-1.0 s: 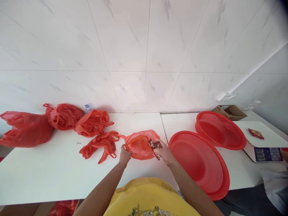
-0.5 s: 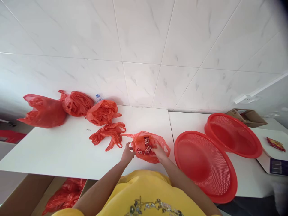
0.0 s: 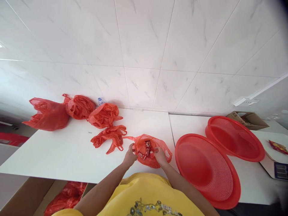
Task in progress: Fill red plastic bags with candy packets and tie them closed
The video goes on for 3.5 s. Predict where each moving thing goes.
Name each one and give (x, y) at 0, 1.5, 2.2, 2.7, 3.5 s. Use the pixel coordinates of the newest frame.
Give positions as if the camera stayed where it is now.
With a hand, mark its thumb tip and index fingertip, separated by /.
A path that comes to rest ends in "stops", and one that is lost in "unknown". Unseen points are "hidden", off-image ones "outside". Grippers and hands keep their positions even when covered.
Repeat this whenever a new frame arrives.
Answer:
small red-and-white candy packet: hidden (152, 145) (151, 147) (140, 155) (140, 156)
left hand: (137, 156)/(134, 144) (151, 143)/(150, 143) (151, 146)/(150, 148) (136, 149)/(136, 148) (139, 154)/(139, 154)
right hand: (154, 153)/(154, 149) (155, 145)/(153, 145) (152, 147)/(152, 148) (157, 155)/(155, 153) (150, 151)/(149, 151)

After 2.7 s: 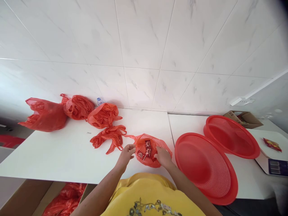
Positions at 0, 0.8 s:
left hand: (136, 149)/(136, 147) (140, 154)/(139, 153)
right hand: (157, 155)/(155, 153) (150, 151)/(150, 151)

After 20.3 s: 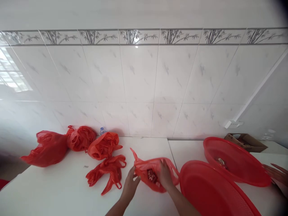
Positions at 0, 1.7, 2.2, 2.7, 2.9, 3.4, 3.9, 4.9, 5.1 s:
red plastic bag: (154, 174) (154, 173) (154, 171) (153, 168) (154, 170) (152, 180) (151, 188) stops
left hand: (140, 175)/(136, 166) (134, 160)/(133, 156) unknown
right hand: (159, 172)/(157, 161) (175, 164)/(176, 167) unknown

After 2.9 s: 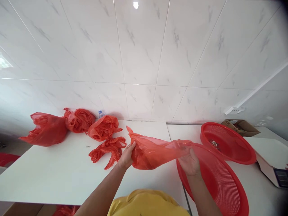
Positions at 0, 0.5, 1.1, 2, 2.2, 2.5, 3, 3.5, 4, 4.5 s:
red plastic bag: (154, 152) (152, 161) (151, 168) (153, 171) (152, 170) (152, 169) (155, 172) (154, 168) (161, 156) (159, 162)
left hand: (136, 142)/(141, 143) (140, 144)/(144, 149) (152, 151)/(148, 155) (151, 156)/(150, 158) (151, 154)/(148, 157) (151, 154)/(150, 155) (152, 159)/(150, 159) (151, 161)/(149, 161) (150, 175)/(147, 174) (147, 168)/(144, 168)
right hand: (190, 146)/(182, 144) (176, 146)/(171, 148) (147, 166)/(144, 155) (156, 152)/(155, 158) (158, 152)/(154, 155) (155, 158)/(151, 158) (156, 156)/(152, 153) (160, 152)/(160, 148) (173, 146)/(174, 143) (166, 152)/(166, 151)

